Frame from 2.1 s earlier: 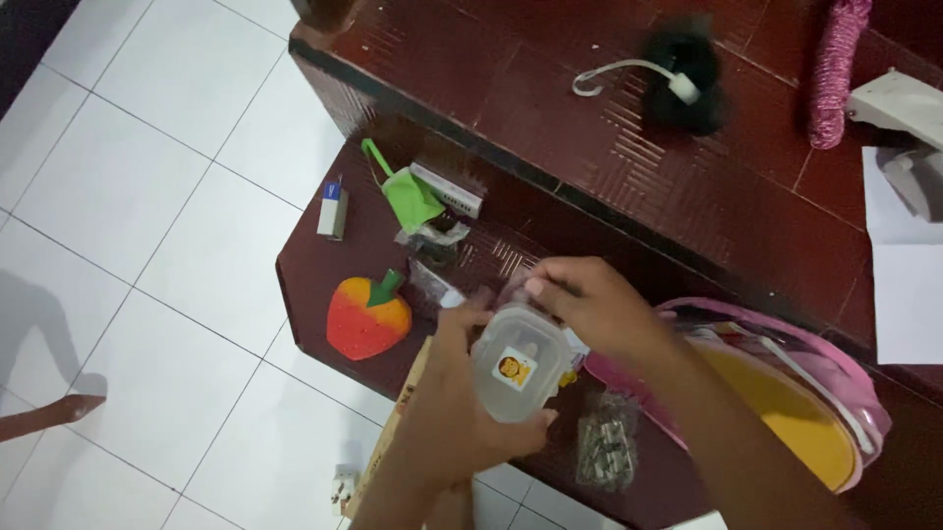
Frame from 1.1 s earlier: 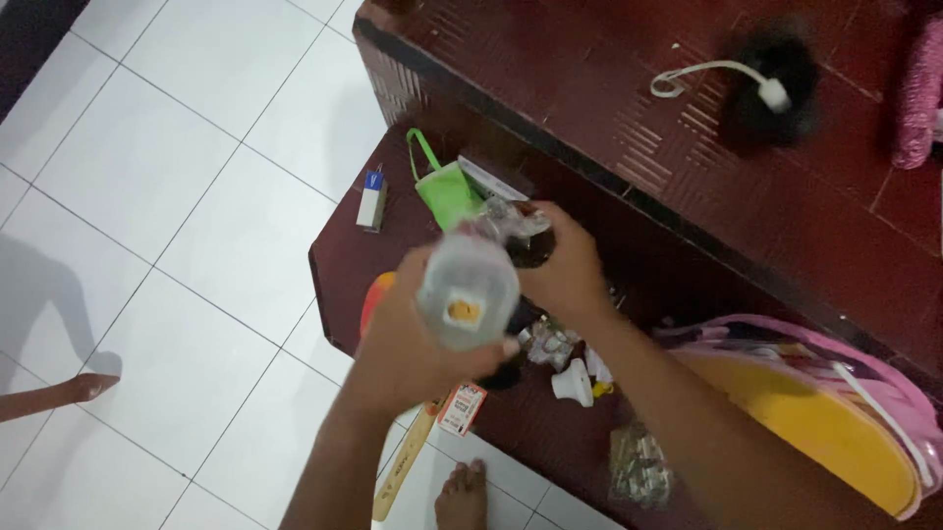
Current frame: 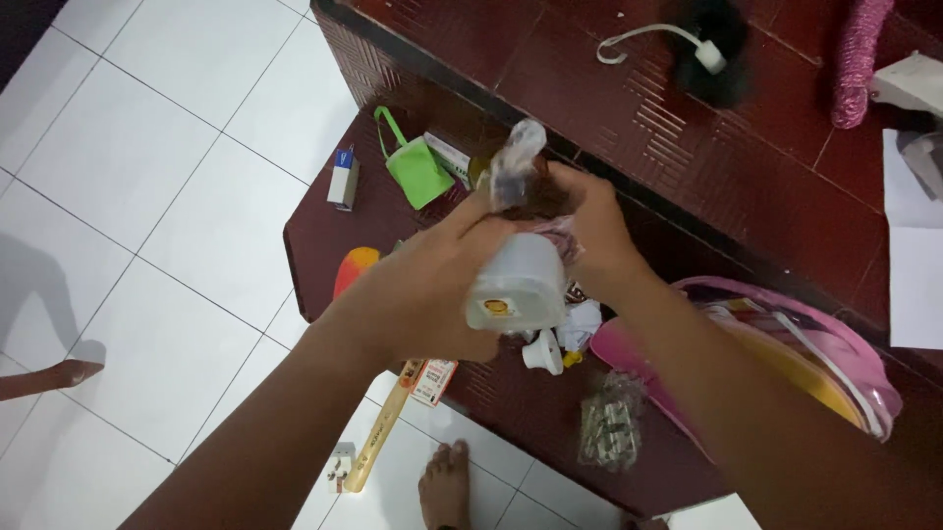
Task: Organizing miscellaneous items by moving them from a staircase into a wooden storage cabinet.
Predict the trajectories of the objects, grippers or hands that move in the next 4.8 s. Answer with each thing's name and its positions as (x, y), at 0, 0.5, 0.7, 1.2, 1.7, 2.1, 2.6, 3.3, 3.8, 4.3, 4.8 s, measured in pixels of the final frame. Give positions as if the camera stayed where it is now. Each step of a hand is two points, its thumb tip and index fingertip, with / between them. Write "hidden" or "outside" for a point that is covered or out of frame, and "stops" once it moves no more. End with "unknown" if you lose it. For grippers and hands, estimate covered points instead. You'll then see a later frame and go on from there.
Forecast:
clear plastic container with sticker: (516, 284) (516, 297) (532, 308) (618, 483) hidden hidden hidden hidden hidden hidden hidden
red cable in plastic wrapper: (553, 236) (556, 249) (578, 265) (675, 385) hidden hidden hidden hidden hidden hidden hidden
small amber glass: (519, 188) (497, 192) (525, 199) (624, 284) hidden hidden hidden hidden hidden hidden hidden
small knotted plastic bag of dark bits: (513, 166) (511, 182) (534, 191) (634, 238) hidden hidden hidden hidden hidden hidden hidden
clear bag of metal parts: (609, 424) (615, 399) (611, 413) (665, 409) hidden hidden hidden hidden hidden hidden hidden
left hand: (491, 350)/(524, 237) (503, 338)/(523, 249) (506, 356)/(535, 253) outside/(622, 362) unknown
right hand: (535, 186)/(513, 171) (582, 369)/(605, 345) (568, 426)/(606, 412) (659, 454)/(719, 380) unknown

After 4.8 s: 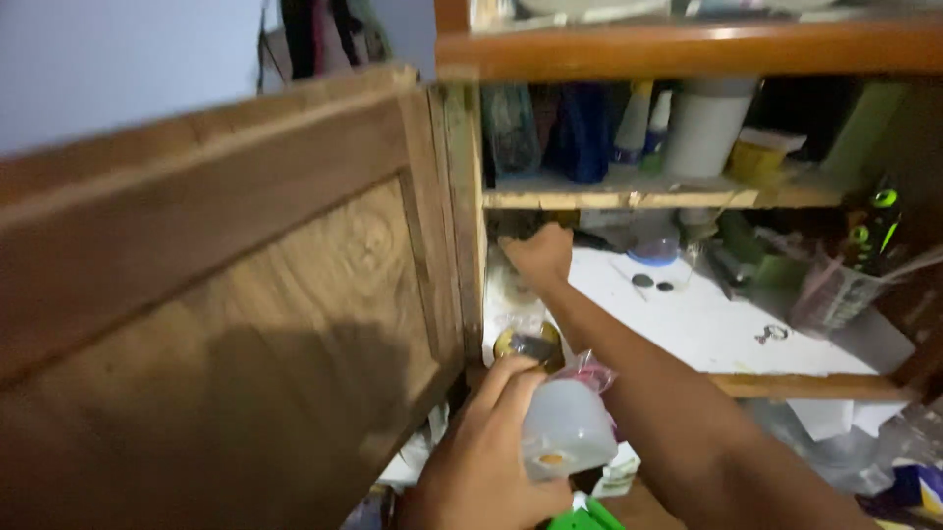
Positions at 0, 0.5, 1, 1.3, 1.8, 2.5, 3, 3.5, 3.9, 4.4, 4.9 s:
clear plastic container with sticker: (567, 428) (555, 435) (574, 393) (614, 374) (599, 353) (568, 380) (564, 366) (577, 336) (579, 330) (591, 287) (587, 300)
red cable in plastic wrapper: (586, 374) (574, 388) (598, 339) (646, 325) (624, 298) (578, 331) (569, 313) (578, 292) (592, 285) hidden hidden
small amber glass: (529, 349) (520, 357) (542, 318) (585, 309) (607, 270) (576, 251) stops
small knotted plastic bag of dark bits: (525, 337) (518, 347) (533, 309) (577, 298) (580, 241) (550, 279) (556, 281) (585, 216) (591, 220) (599, 227) (599, 227)
left hand: (561, 484)/(540, 376) (551, 482)/(534, 385) (586, 439)/(557, 346) (624, 421)/(602, 335) (619, 400)/(595, 326) (577, 419)/(546, 343) (583, 405)/(549, 333) (603, 366)/(561, 311) (614, 357)/(563, 299) (623, 296)/(597, 276) (595, 295)/(586, 287)
right hand: (501, 241)/(524, 261) (492, 241)/(517, 256) (558, 259)/(552, 247) (630, 338)/(586, 289) (605, 303)/(607, 250) (566, 263)/(582, 229) (550, 294)/(563, 285) (612, 217)/(606, 202) (591, 241)/(591, 232) (627, 293)/(603, 262) (621, 335)/(605, 271)

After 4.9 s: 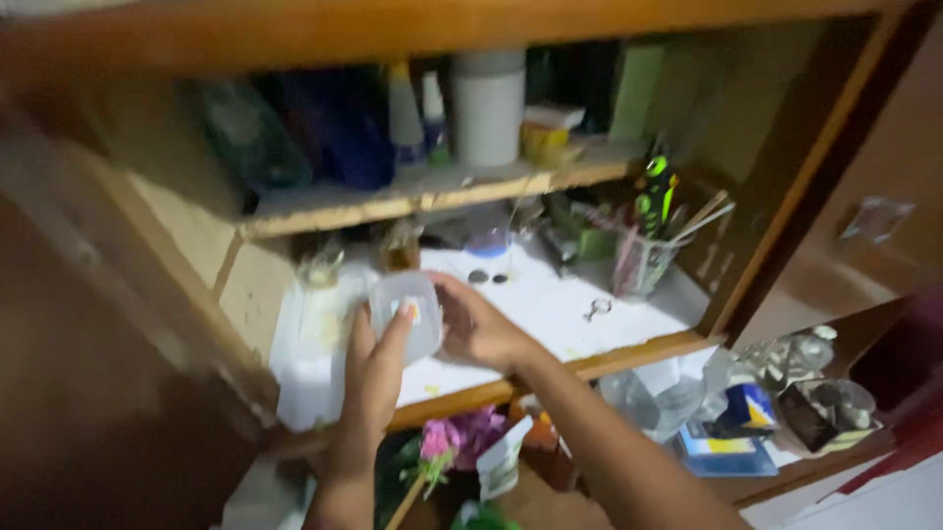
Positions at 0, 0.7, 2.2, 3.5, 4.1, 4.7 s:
clear plastic container with sticker: (405, 315) (334, 300) (308, 319) (319, 310) stops
red cable in plastic wrapper: hidden (436, 313) (318, 288) (310, 281) stops
small jar with blue lid: (488, 233) (488, 233) (488, 233) (485, 226) (493, 211) (477, 214)
left hand: (405, 311)/(401, 301) (323, 295)/(296, 291) (353, 372)/(281, 302) (460, 297)/(456, 258) (482, 290)/(481, 256) (478, 290)/(464, 272)
right hand: (441, 350)/(414, 281) (439, 316)/(426, 297) (333, 305)/(326, 277) (520, 211)/(493, 211) (487, 226)/(515, 217) (508, 281)/(509, 264)

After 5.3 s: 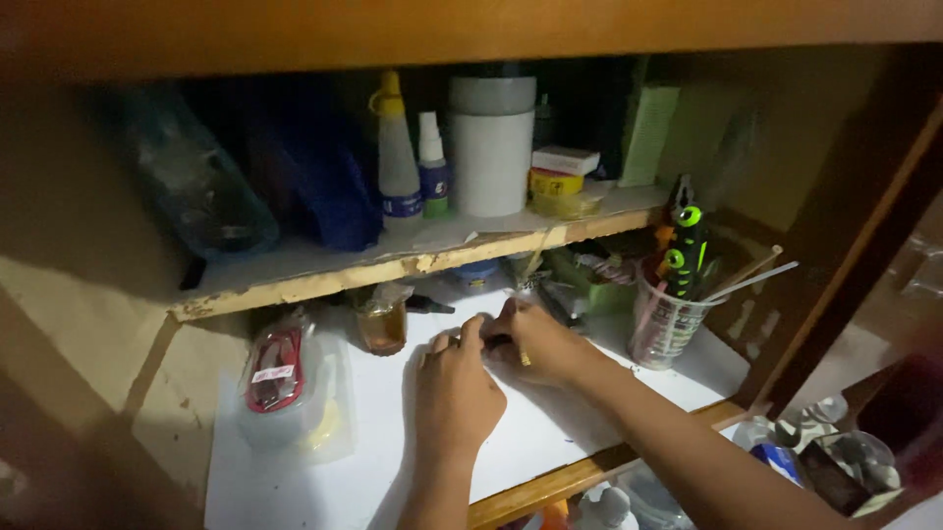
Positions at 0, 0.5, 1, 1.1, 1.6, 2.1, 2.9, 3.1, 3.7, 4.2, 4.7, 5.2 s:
left hand: (475, 368)/(478, 329) (476, 371)/(459, 326) (472, 366)/(457, 333) (470, 364)/(459, 333) (477, 371)/(461, 328) (472, 373)/(452, 343) (449, 354)/(392, 328) (450, 362)/(392, 337) (456, 378)/(419, 337) unknown
right hand: (494, 358)/(486, 340) (521, 299)/(510, 286) (518, 255)/(519, 244) (520, 260)/(521, 249) (579, 319)/(568, 309) (442, 316)/(451, 313) (464, 277)/(462, 270) (516, 329)/(510, 315) (531, 396)/(557, 363) (547, 494)/outside unknown

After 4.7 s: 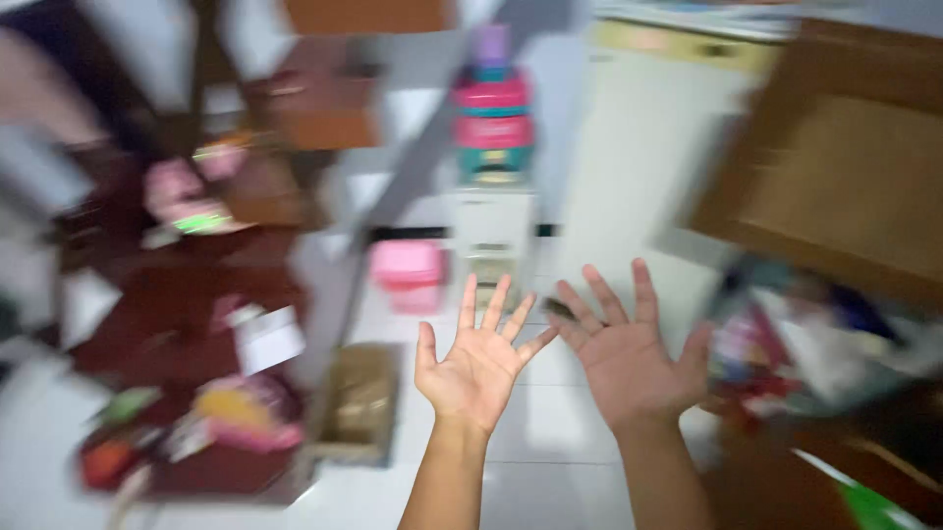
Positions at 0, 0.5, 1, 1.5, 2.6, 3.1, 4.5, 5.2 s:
rolled black strap: hidden hidden hidden hidden (139, 428) (106, 441) (117, 408) (55, 451)
small clear plastic packet: hidden hidden hidden (167, 437) (167, 437) (168, 431) (131, 416) (53, 468)
white and purple stamp pad box: hidden (146, 393) (146, 393) (146, 393) (146, 393) (146, 393) (129, 387) (51, 442)
left hand: (422, 319)/(474, 273) (44, 407)/(43, 389) outside/(9, 345) outside/(42, 396) (128, 433)/(119, 430) (98, 439)/(107, 437) (112, 408)/(95, 408) (53, 450)/(61, 444)
right hand: (718, 322)/(632, 259) (233, 308)/(226, 306) (112, 296)/(106, 298) (154, 355)/(155, 362) (155, 436)/(153, 428) (145, 427)/(152, 417) (137, 388)/(142, 386) (93, 418)/(84, 416)

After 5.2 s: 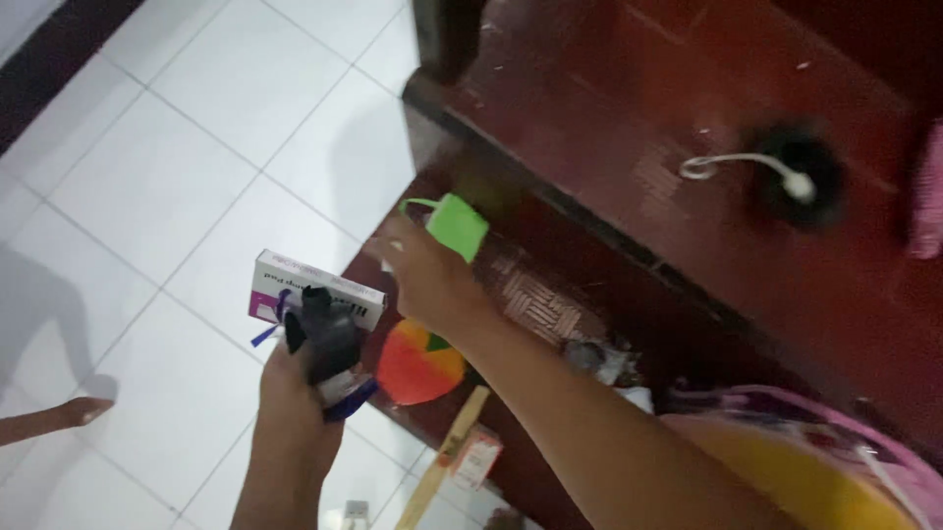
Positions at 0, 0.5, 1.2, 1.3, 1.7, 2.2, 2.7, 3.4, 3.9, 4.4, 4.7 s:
rolled black strap: (326, 336) (362, 351) (391, 365) (377, 366) (400, 355) hidden hidden hidden hidden hidden hidden
small clear plastic packet: (289, 309) (330, 317) (354, 330) (336, 332) (347, 307) hidden hidden hidden hidden hidden hidden
white and purple stamp pad box: (315, 294) (347, 305) (395, 320) (381, 321) (404, 300) hidden hidden hidden hidden hidden hidden
small white and blue box: (386, 253) (414, 268) hidden hidden hidden hidden hidden hidden hidden hidden hidden
small green pouch with strap: (457, 227) (457, 227) (482, 220) (476, 212) (521, 268) hidden hidden hidden hidden hidden hidden
left hand: (323, 333)/(335, 311) (346, 354)/(358, 327) (379, 350)/(394, 328) (368, 362)/(382, 338) (393, 352)/(404, 318) unknown
right hand: (408, 266)/(387, 247) (393, 267)/(401, 254) (444, 251)/(426, 201) (454, 264)/(425, 211) (513, 304)/(515, 262) unknown

